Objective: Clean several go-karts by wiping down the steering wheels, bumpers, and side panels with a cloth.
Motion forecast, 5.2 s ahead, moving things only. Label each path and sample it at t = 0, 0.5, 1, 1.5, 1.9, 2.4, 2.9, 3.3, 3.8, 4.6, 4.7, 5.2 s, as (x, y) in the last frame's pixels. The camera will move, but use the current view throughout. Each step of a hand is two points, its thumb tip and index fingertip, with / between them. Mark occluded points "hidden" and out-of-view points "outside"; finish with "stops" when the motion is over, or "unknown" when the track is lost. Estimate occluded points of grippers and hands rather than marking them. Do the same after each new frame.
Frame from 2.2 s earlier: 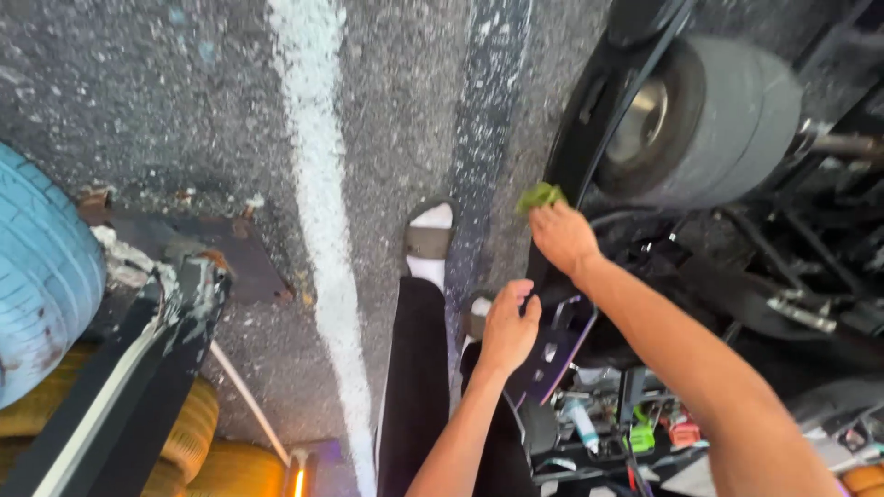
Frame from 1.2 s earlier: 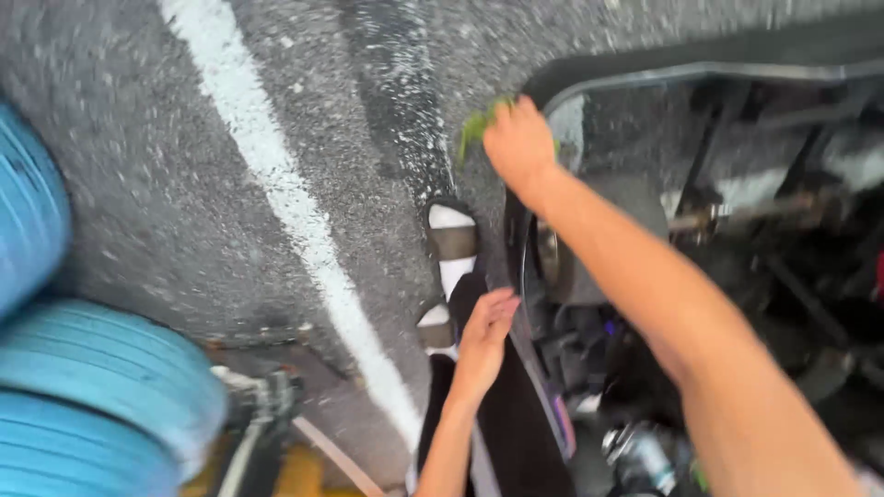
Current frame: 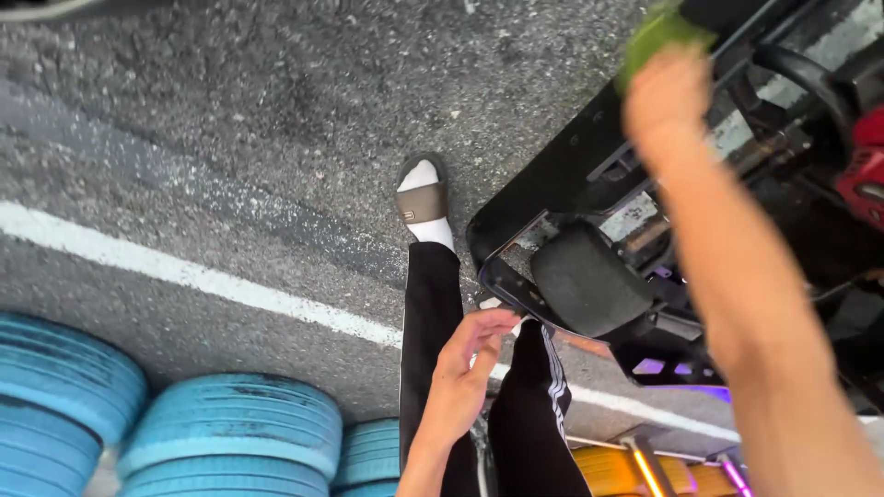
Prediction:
green cloth: (660, 41) (687, 38) (652, 114) (704, 50) outside outside outside outside outside hidden hidden outside
left hand: (497, 340)/(511, 318) (487, 355)/(510, 318) outside outside unknown
right hand: (635, 103)/(645, 92) (701, 62)/(700, 62) (607, 115)/(608, 116) outside outside outside outside outside outside unknown

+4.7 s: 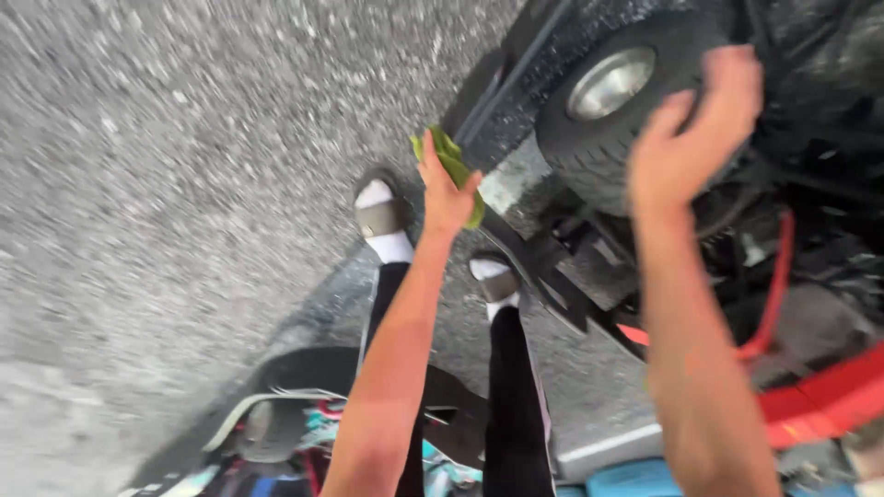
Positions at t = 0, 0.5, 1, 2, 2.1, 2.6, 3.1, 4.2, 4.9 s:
green cloth: (450, 166) outside outside outside outside outside outside hidden hidden
left hand: (478, 173)/(425, 134) outside outside outside outside outside outside unknown
right hand: (683, 104)/(719, 58) (689, 70)/(719, 26) (734, 41)/outside outside outside outside outside outside unknown

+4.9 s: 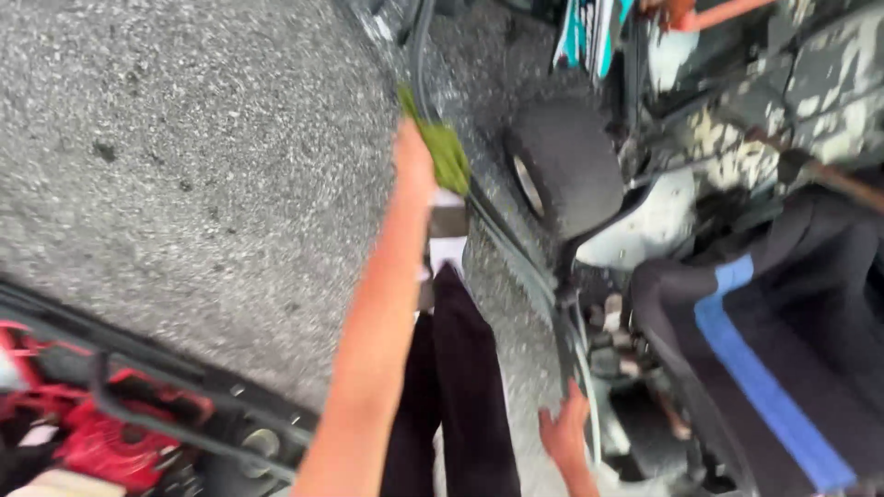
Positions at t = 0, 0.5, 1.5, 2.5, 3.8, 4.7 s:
green cloth: (441, 149) (508, 200) hidden outside outside outside
left hand: (406, 121)/(433, 130) (464, 179)/(477, 153) unknown
right hand: (546, 412)/(576, 384) (607, 293)/(608, 249) unknown

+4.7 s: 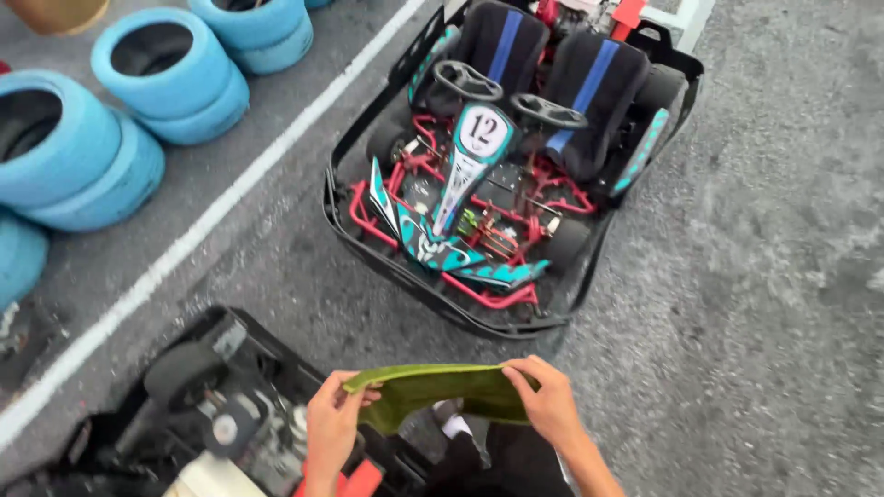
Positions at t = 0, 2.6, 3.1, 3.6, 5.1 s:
green cloth: (439, 389) hidden (468, 157) (460, 180) (401, 196)

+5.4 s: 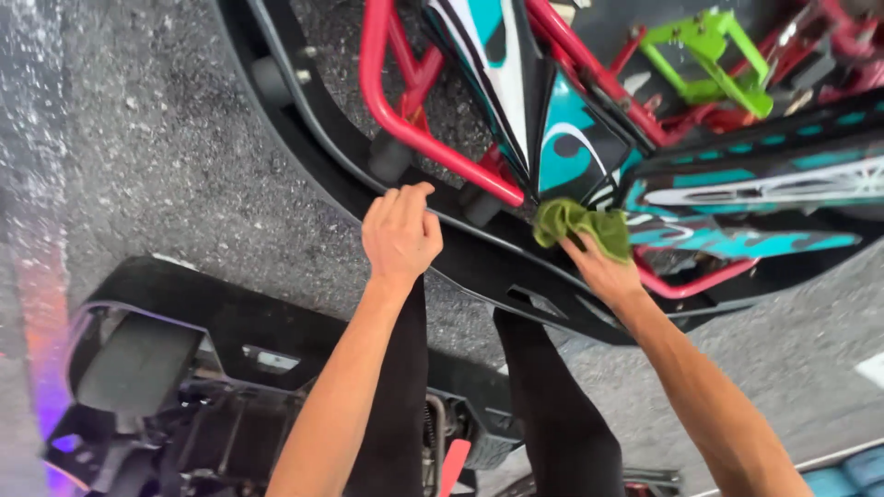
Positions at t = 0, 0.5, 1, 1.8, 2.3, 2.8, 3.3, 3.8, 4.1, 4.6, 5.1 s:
green cloth: (583, 226) (467, 24) (497, 101) (532, 191) (700, 234) (711, 255) (705, 252) (689, 258) (752, 406) outside outside
left hand: (420, 205)/(426, 183) (423, 212)/(421, 197) (419, 213)/(414, 205) (426, 204)/(431, 195) (431, 199)/(432, 193) (589, 265)/(600, 253) (614, 286)/(624, 273) (605, 300)/(610, 283) (707, 373)/(693, 332) outside outside
right hand: (580, 251)/(558, 226) (437, 6)/outside unknown

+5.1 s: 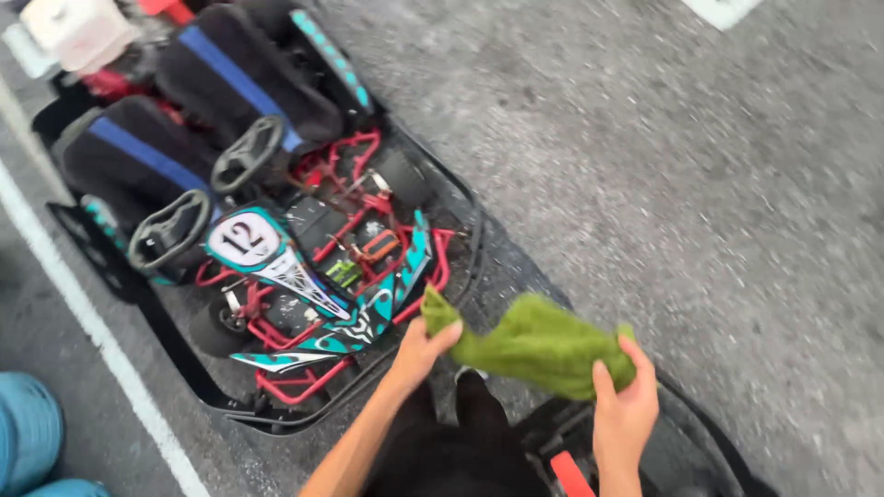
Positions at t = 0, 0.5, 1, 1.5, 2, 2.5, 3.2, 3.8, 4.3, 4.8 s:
green cloth: (539, 345) (606, 265) (595, 83) outside outside (321, 75) (352, 104) (336, 81) (328, 72) (305, 47)
left hand: (457, 330)/(461, 326) (550, 226)/(553, 219) (525, 108)/(529, 110) outside (386, 44)/(389, 41) (360, 88)/(365, 91) (353, 92)/(352, 103) (349, 79)/(347, 90) stops
right hand: (593, 362)/(614, 337) (670, 275)/(696, 251) (667, 37)/(651, 39) outside outside (307, 28)/(295, 28) (345, 97)/(348, 109) (347, 84)/(346, 88) (321, 56)/(319, 63) (316, 46)/(307, 47)

